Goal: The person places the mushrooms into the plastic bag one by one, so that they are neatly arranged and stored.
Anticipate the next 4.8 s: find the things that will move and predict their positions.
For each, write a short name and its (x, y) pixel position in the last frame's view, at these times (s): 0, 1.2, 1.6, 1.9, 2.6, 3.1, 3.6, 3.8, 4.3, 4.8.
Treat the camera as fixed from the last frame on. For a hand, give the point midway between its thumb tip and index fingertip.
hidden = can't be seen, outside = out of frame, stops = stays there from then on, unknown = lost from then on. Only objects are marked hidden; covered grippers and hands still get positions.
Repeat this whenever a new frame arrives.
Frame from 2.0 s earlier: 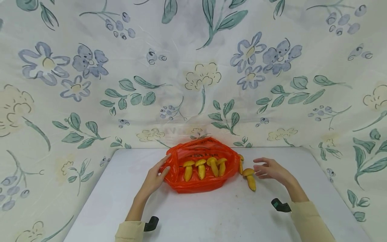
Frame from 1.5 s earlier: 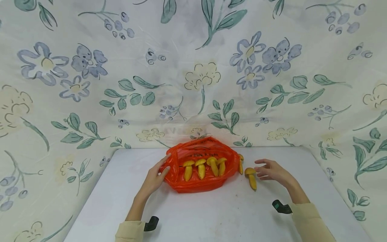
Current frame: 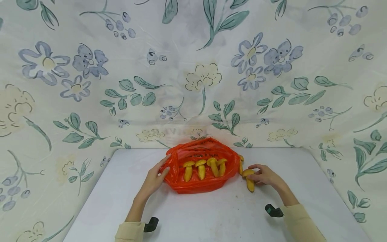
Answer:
thick yellow mushroom: (250, 180) (251, 181) (251, 179) (252, 179) (253, 172) (252, 168) (249, 164) (248, 163) (243, 158) (238, 156)
right hand: (237, 172) (237, 172) (237, 171) (238, 171) (239, 164) (237, 160) (235, 156) (233, 154) (229, 149) (224, 148)

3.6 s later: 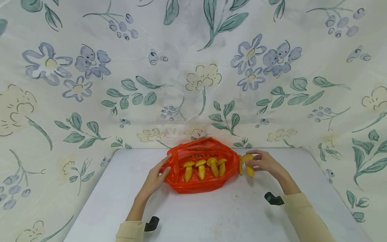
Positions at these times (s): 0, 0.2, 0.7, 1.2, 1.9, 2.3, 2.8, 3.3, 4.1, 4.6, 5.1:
thick yellow mushroom: (249, 165) (247, 163) (242, 158) (238, 156) (228, 156) (223, 157) (216, 158) (209, 163) (200, 167) (195, 169) (195, 171)
right hand: (235, 157) (233, 155) (229, 150) (223, 148) (215, 149) (210, 149) (203, 151) (196, 155) (188, 159) (185, 161) (184, 164)

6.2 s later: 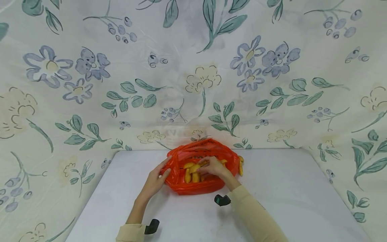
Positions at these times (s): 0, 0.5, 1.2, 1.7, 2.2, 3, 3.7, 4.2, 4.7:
right hand: (188, 166) (193, 162) (200, 156) (208, 152) (217, 150) (230, 150) (233, 156) (231, 159) (230, 159)

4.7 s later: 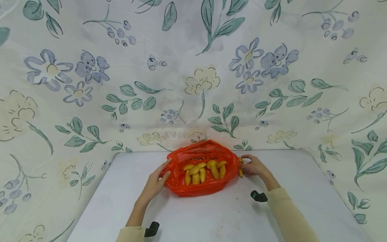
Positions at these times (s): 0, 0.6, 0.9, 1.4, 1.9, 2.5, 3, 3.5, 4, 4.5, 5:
slender yellow mushroom: (241, 167) (241, 168) (241, 168) (242, 167) (245, 165) (245, 161) (241, 157) (237, 154) (230, 153) (221, 156) (215, 160)
right hand: (230, 161) (230, 162) (230, 161) (232, 161) (235, 160) (235, 155) (231, 151) (227, 148) (220, 147) (211, 150) (205, 155)

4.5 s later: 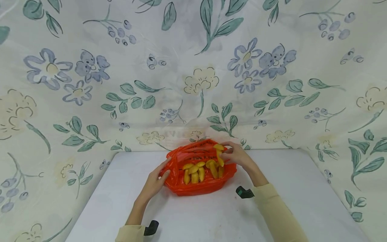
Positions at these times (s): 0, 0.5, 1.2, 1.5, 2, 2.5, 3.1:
slender yellow mushroom: (220, 155) (214, 159) (207, 167) (207, 169) (206, 170) stops
right hand: (210, 149) (204, 154) (198, 161) (196, 163) (196, 165) (198, 166) (201, 163)

